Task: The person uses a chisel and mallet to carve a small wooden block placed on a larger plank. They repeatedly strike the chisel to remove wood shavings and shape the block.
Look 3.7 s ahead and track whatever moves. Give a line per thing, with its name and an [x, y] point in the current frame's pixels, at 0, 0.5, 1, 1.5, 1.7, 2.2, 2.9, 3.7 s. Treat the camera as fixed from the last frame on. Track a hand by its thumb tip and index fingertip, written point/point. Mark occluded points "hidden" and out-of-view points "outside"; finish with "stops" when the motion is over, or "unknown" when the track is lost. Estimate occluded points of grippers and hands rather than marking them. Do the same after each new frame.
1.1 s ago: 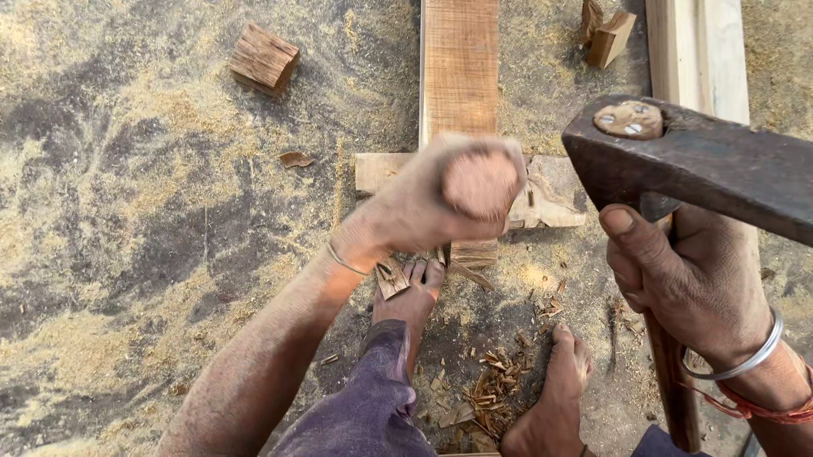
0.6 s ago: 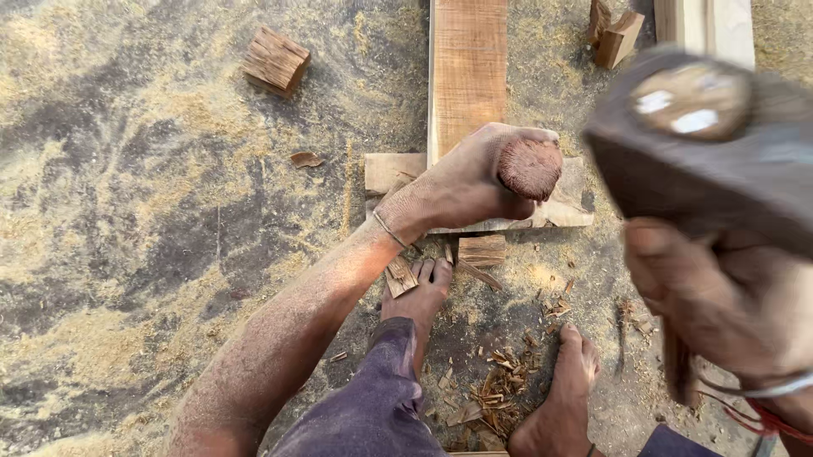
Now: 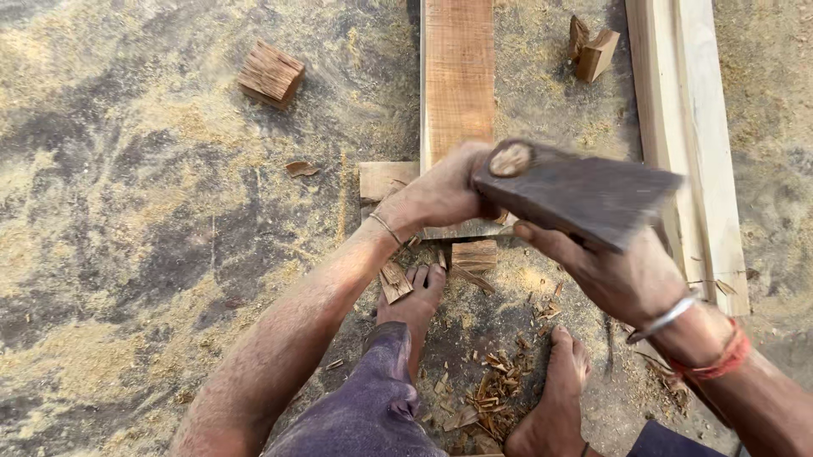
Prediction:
wooden-handled chisel: [420, 176] [331, 173] [233, 238] [278, 221] [279, 202] [302, 157] [370, 144] [487, 142]
adze hammer with wooden handle: [584, 216] [602, 265] [597, 293] [607, 324] [617, 328] [617, 328] [617, 328] [617, 321]
left hand: [510, 207]/[523, 185] [380, 197]/[368, 170] [267, 208]/[250, 215] [328, 199]/[308, 202] [331, 196]/[307, 201] [360, 183]/[332, 164] [426, 178]/[382, 122] [516, 185]/[508, 113]
right hand: [526, 238]/[528, 211] [571, 267]/[603, 290] [574, 301]/[591, 309] [564, 286]/[572, 283] [565, 265]/[563, 258] [562, 341]/[565, 339] [648, 224]/[651, 231] [585, 307]/[594, 326]

